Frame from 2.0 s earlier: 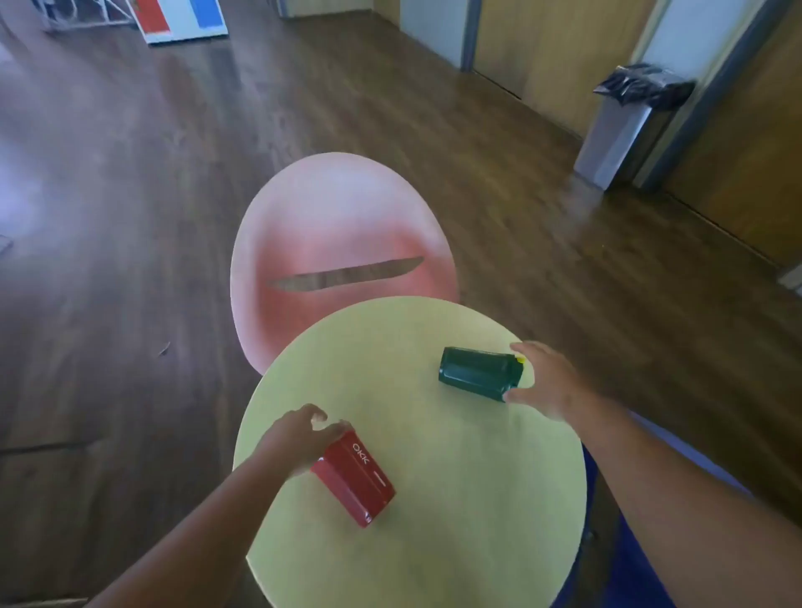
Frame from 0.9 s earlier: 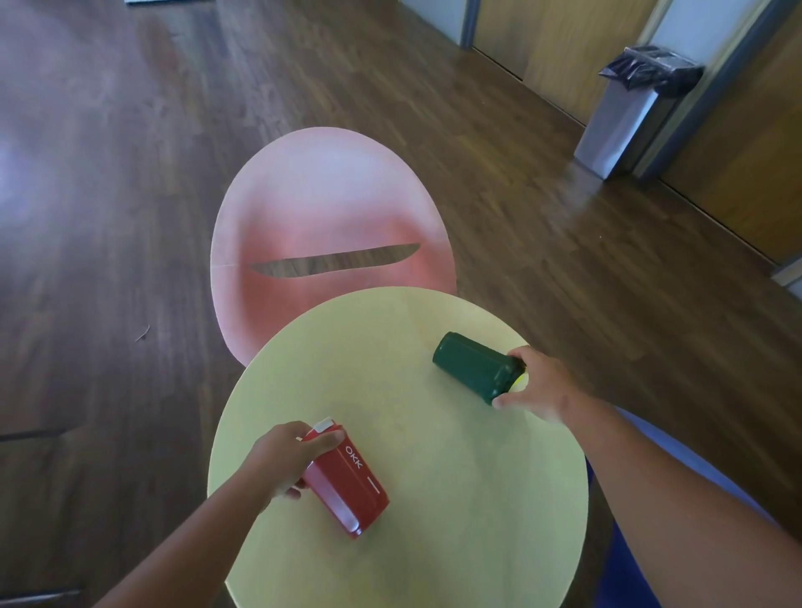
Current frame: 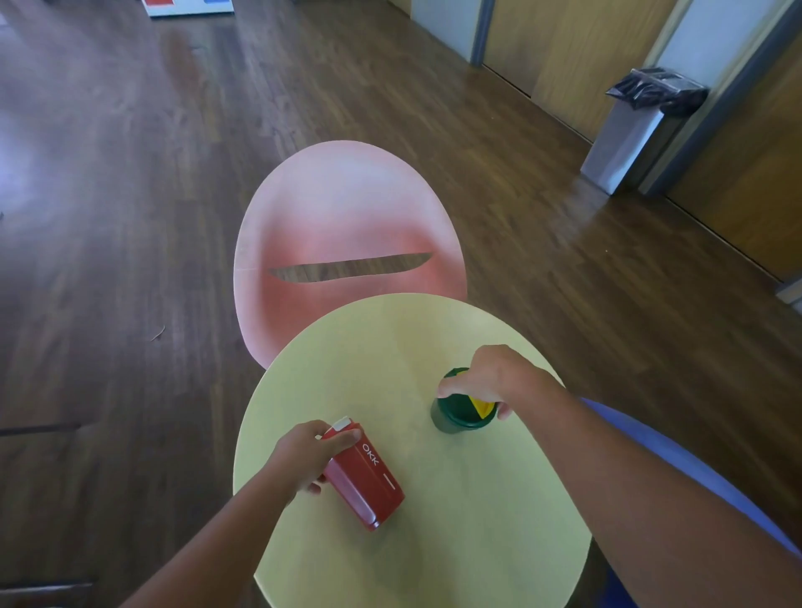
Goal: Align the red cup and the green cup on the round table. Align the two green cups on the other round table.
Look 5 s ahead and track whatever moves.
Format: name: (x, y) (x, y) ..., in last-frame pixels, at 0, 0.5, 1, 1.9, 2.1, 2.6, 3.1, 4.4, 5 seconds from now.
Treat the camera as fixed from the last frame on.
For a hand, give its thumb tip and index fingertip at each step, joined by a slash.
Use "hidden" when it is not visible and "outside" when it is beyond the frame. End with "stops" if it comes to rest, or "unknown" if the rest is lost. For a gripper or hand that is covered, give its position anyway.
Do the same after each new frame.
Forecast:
red cup with white lid flap: (362, 475) (364, 474) (378, 425) (381, 420) (382, 418) (403, 427) (403, 426) hidden hidden
green cup with yellow lid flap: (462, 402) (460, 404) (462, 405) (460, 405) (460, 406) (453, 417) (457, 421) hidden hidden
left hand: (359, 434)/(343, 447) (365, 436)/(353, 434) (387, 447)/(385, 405) (401, 449)/(377, 410) (397, 447)/(380, 401) (408, 465)/(408, 398) (408, 461)/(405, 380) outside unknown
right hand: (441, 395)/(481, 393) (437, 388)/(481, 392) (460, 379)/(505, 388) (476, 434)/(453, 359) (472, 433)/(454, 362) (456, 446)/(453, 373) (455, 452)/(459, 377) outside outside

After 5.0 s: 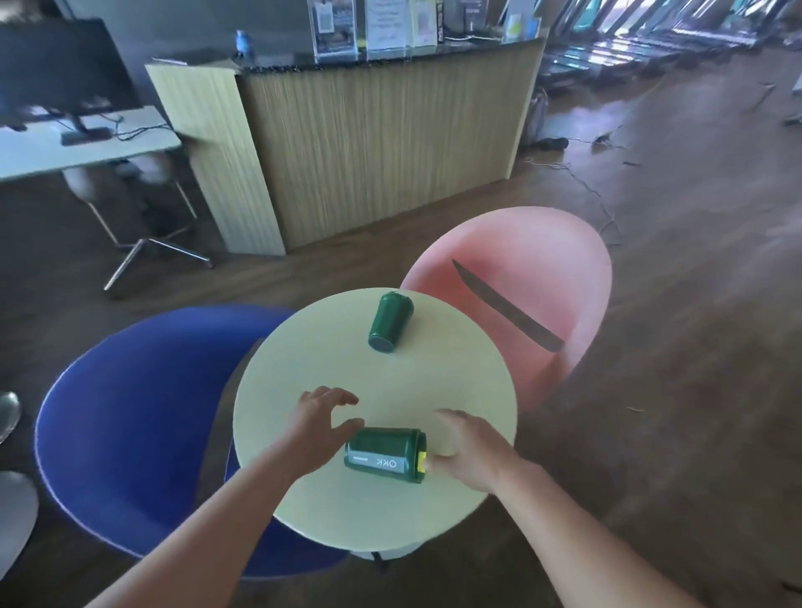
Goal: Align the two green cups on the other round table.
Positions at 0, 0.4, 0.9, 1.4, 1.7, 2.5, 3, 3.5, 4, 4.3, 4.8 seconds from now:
green cup with yellow lid flap: (386, 454) (386, 454) (389, 451) (385, 447) (409, 376) (420, 375) stops
green cup with yellow lid flap: (391, 322) (391, 322) (391, 322) (391, 322) (391, 323) (393, 327) (394, 330) (398, 323) (369, 360) (365, 366) (367, 371)
left hand: (360, 421)/(356, 404) (345, 392)/(343, 379) (374, 322)/(375, 315) (380, 303)/(380, 292) (384, 302)/(385, 287) (410, 295)/(385, 284) (408, 304)/(391, 298) (408, 307)/(395, 291) (377, 368)/(371, 328) (363, 377)/(362, 335) (369, 379)/(364, 337)
right hand: (425, 462)/(435, 408) (414, 486)/(415, 418) (414, 418)/(437, 458) (400, 415)/(417, 450) (401, 370)/(440, 358) (414, 389)/(432, 345) (417, 390)/(434, 345) (413, 390)/(434, 344) stops

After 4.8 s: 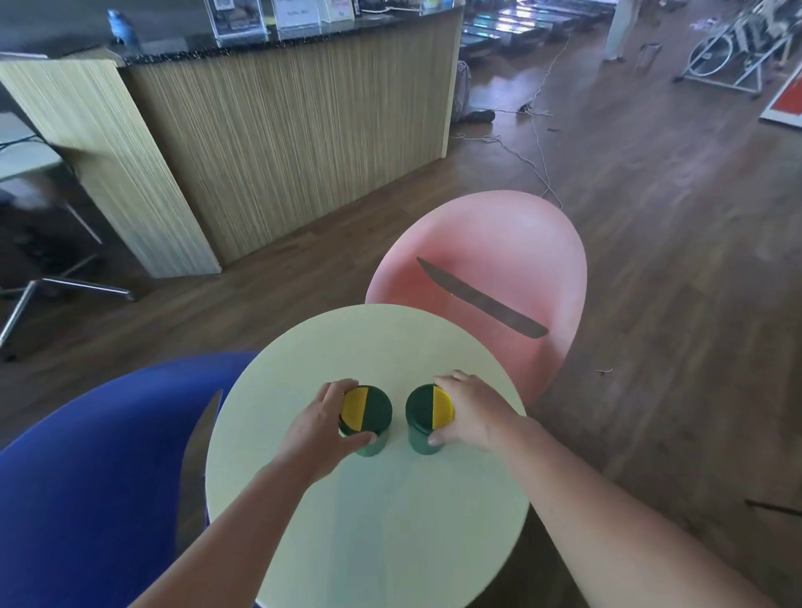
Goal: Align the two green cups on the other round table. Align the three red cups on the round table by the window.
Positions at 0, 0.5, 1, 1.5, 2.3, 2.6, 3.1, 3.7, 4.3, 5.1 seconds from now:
green cup with yellow lid flap: (429, 416) (412, 409) (411, 412) (410, 414) hidden hidden hidden hidden hidden hidden
left hand: (374, 435)/(357, 383) (373, 432)/(351, 382) (374, 428)/(347, 375) (373, 429)/(337, 369) outside outside unknown
right hand: (425, 441)/(434, 375) (414, 436)/(415, 369) (414, 433)/(415, 366) (405, 429)/(411, 361) outside outside unknown

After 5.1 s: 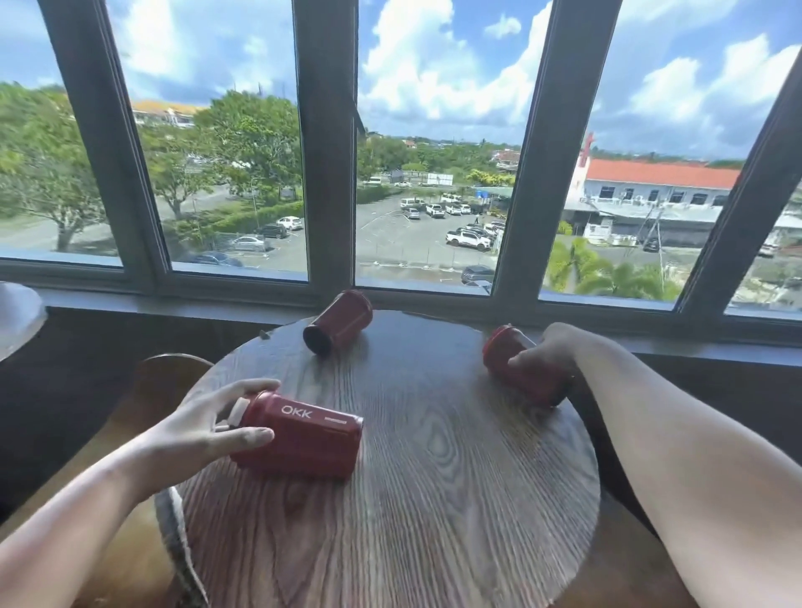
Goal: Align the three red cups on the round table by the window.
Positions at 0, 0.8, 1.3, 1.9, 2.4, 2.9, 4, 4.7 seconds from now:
red cup with white lid flap: (524, 365) (420, 362) (419, 361) (417, 361) stops
red cup with white lid flap: (298, 435) (297, 435) (301, 435) (340, 385) (344, 381) (347, 376) stops
red cup with white lid flap: (338, 322) (338, 322) (338, 322) (338, 322) (338, 322) (338, 322) (338, 326) (362, 312)
left hand: (269, 446)/(286, 385) (269, 439)/(284, 384) (274, 430)/(278, 390) (324, 390)/(379, 348) (365, 375)/(363, 304) (348, 366)/(343, 320) (356, 295)/(344, 302) (357, 337)/(356, 286)
right hand: (509, 365)/(540, 366) (401, 387)/(427, 351) (402, 388)/(419, 353) (416, 388)/(447, 341) (431, 358)/(465, 310) (414, 358)/(417, 306) (424, 363)/(424, 304) (431, 365)/(426, 314)

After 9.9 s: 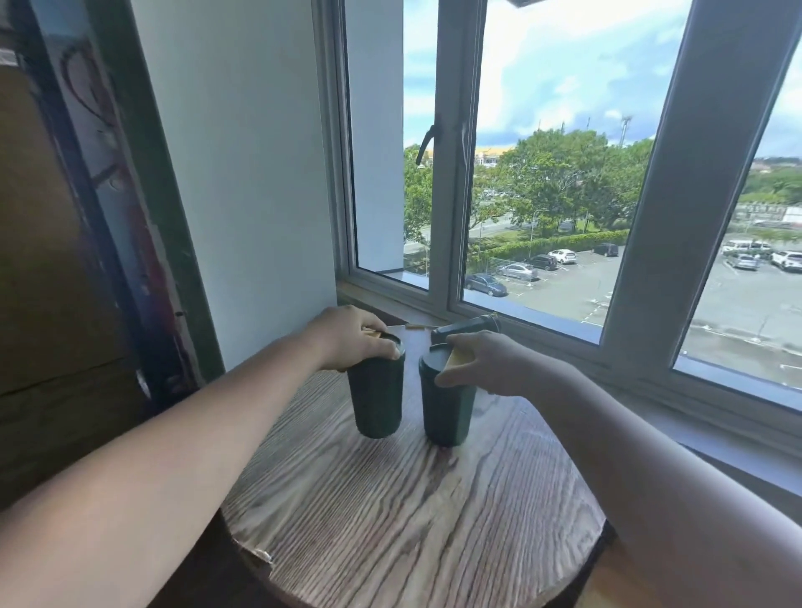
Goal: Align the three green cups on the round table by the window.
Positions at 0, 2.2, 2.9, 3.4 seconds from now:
green cup with yellow lid flap: (377, 386) (396, 385) (390, 389) (390, 389)
green cup with yellow lid flap: (464, 330) (452, 329) (414, 345) (415, 345)
left hand: (401, 350)/(390, 327) (406, 376)/(389, 336) (404, 369)/(380, 332) (405, 369)/(378, 331)
right hand: (438, 375)/(446, 332) (467, 312)/(470, 299) (397, 330)/(412, 326) (412, 322)/(414, 325)

